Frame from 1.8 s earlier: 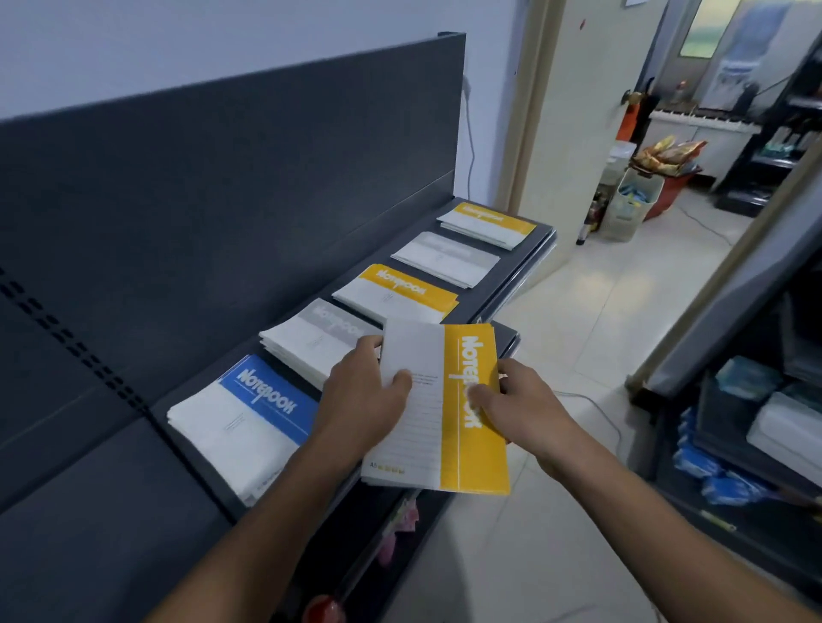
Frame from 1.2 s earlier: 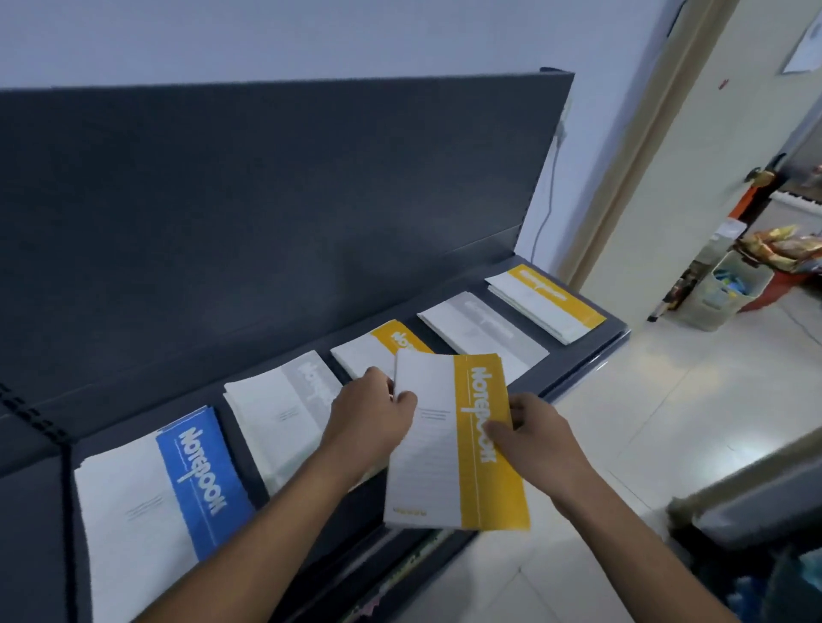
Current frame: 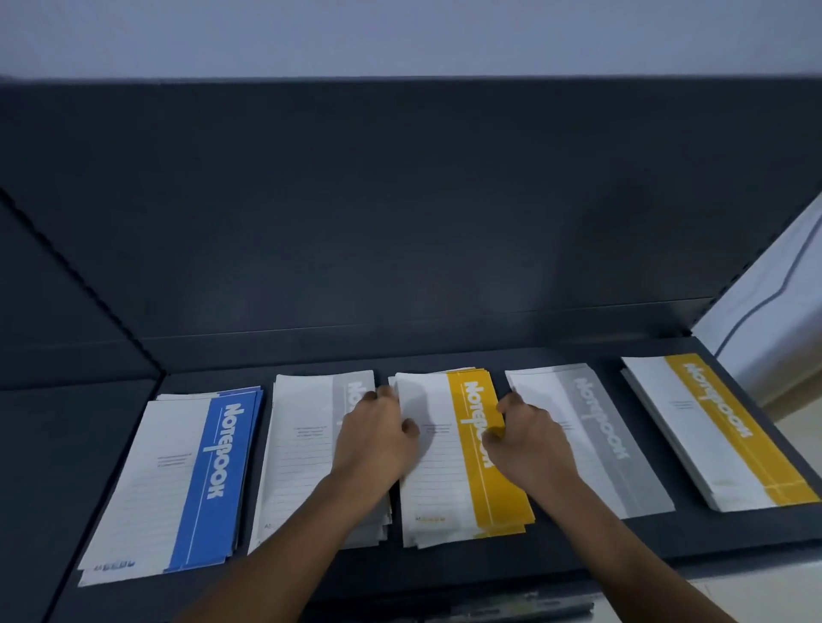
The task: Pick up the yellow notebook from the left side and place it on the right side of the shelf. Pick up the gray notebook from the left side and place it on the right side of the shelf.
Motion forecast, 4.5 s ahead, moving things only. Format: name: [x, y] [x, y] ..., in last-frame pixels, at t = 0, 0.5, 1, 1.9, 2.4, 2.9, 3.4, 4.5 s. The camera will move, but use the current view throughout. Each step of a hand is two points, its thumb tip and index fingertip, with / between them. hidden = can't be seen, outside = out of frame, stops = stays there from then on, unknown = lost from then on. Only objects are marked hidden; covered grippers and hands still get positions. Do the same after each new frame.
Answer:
left hand: [408, 412]/[397, 401] [366, 406]/[362, 387] [26, 499]/[30, 483] outside outside outside outside outside
right hand: [489, 425]/[498, 411] [435, 391]/[447, 363] [113, 475]/[121, 437] outside outside outside outside outside

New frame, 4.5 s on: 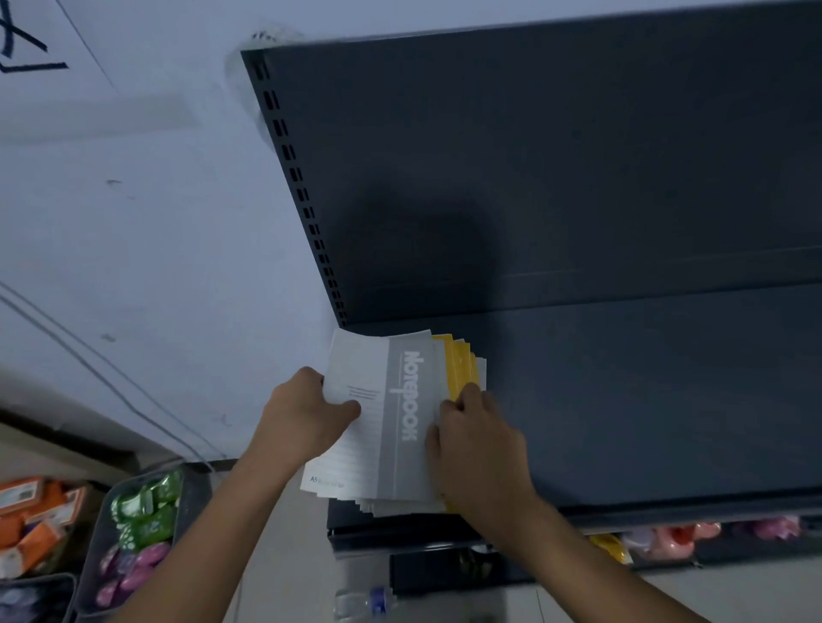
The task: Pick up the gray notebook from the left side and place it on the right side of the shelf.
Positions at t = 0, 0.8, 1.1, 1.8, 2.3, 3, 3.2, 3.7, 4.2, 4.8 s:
gray and white notebooks: [381, 415] [361, 416] [368, 399] [530, 405] outside outside outside outside outside outside
left hand: [352, 401]/[338, 401] [329, 404]/[329, 414] [340, 374]/[328, 374] [499, 375]/[470, 342] [808, 428]/[753, 364] outside outside outside outside outside
right hand: [432, 446]/[448, 444] [420, 413]/[432, 426] [414, 407]/[421, 400] [567, 408]/[586, 420] outside outside outside outside outside outside

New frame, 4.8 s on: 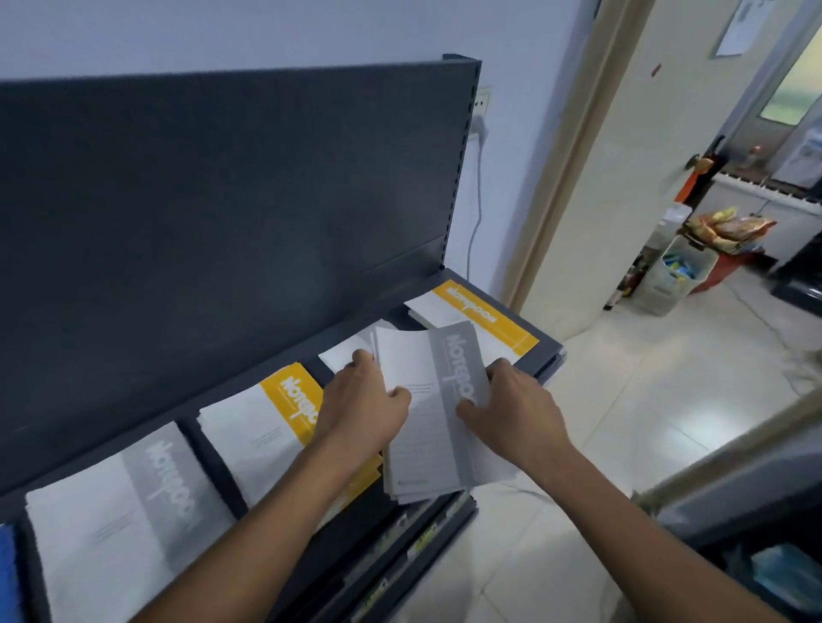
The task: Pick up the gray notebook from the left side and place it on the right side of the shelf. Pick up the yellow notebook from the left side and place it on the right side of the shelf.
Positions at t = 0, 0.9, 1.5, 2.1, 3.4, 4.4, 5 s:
gray and white notebooks: [439, 409] [404, 377] [394, 366] stops
left hand: [395, 383]/[375, 375] [373, 371]/[349, 366] [369, 371]/[338, 359] [183, 494]/[161, 487] unknown
right hand: [463, 394]/[486, 386] [421, 350]/[431, 341] [407, 344]/[408, 322] [232, 448]/[224, 421] unknown

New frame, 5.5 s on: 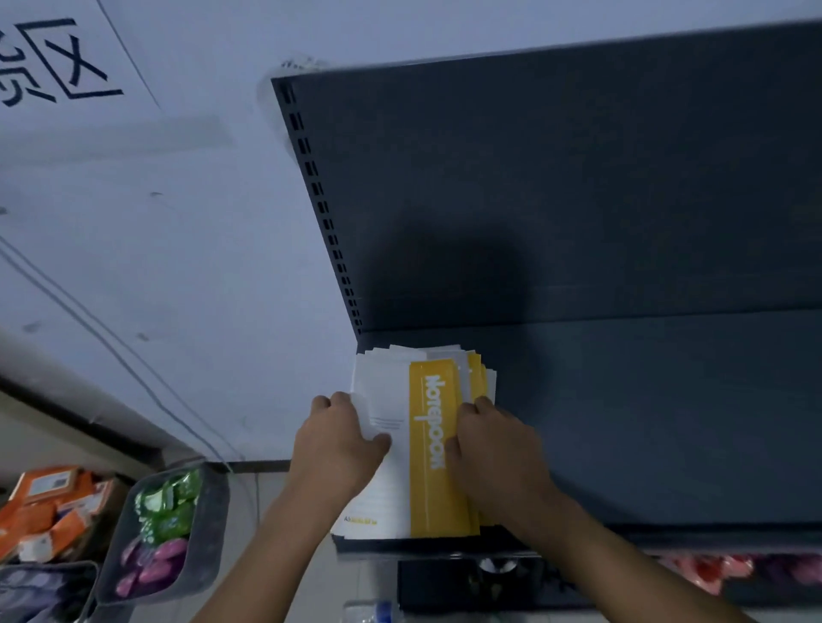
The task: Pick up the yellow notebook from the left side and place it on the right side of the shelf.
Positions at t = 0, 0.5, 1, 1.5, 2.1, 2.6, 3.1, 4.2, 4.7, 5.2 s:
yellow and white notebooks: [406, 446] [401, 450] [415, 422] [592, 455] outside outside outside outside outside outside
left hand: [387, 427]/[352, 405] [369, 423]/[343, 412] [380, 390]/[370, 360] [571, 421]/[545, 364] outside outside outside outside outside outside
right hand: [457, 424]/[459, 423] [436, 425]/[448, 416] [457, 403]/[465, 401] [655, 449]/[679, 449] outside outside outside outside outside outside

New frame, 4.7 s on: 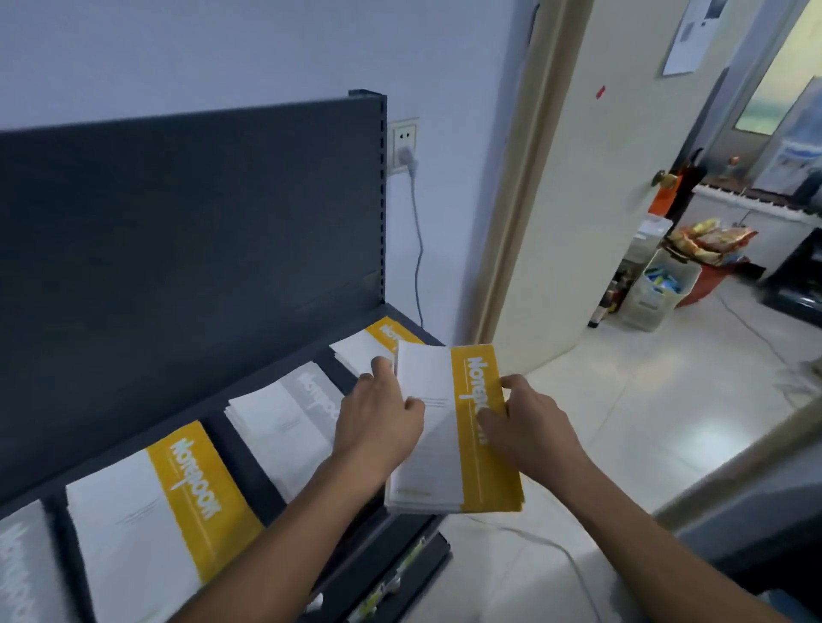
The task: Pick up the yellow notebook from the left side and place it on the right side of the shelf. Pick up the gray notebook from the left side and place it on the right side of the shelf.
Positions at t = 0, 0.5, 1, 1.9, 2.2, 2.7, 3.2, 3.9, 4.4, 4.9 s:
yellow and white notebooks: [451, 426] [419, 368] [407, 364] stops
left hand: [408, 391]/[390, 364] [384, 358]/[367, 356] [383, 358]/[356, 350] [264, 432]/[232, 424] outside unknown
right hand: [486, 402]/[496, 386] [444, 337]/[447, 340] [422, 343]/[421, 331] [302, 392]/[284, 378] [120, 537]/[100, 521] outside unknown

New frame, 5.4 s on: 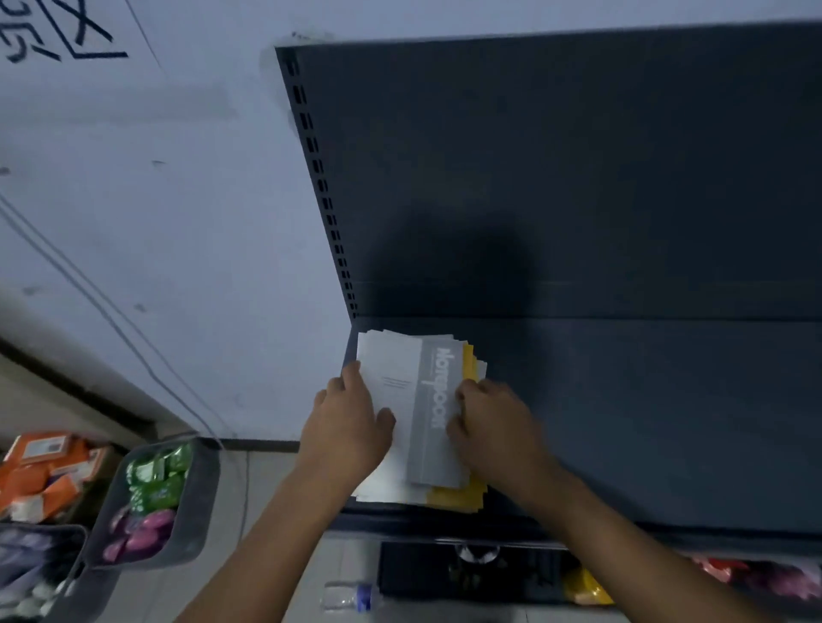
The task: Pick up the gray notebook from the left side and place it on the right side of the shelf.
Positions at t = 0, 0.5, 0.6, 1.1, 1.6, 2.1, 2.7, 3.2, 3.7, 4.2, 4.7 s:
gray and white notebooks: [411, 414] [391, 412] [389, 413] [385, 401] [488, 400] [745, 469] outside outside outside outside outside
left hand: [387, 403]/[354, 358] [359, 416]/[341, 373] [357, 416]/[338, 377] [349, 399]/[348, 375] [467, 376]/[442, 314] [754, 449]/[719, 353] outside outside outside outside outside
right hand: [456, 409]/[459, 407] [428, 435]/[431, 417] [427, 436]/[429, 414] [425, 410]/[442, 370] [528, 405]/[550, 399] [814, 488]/outside outside outside outside outside outside

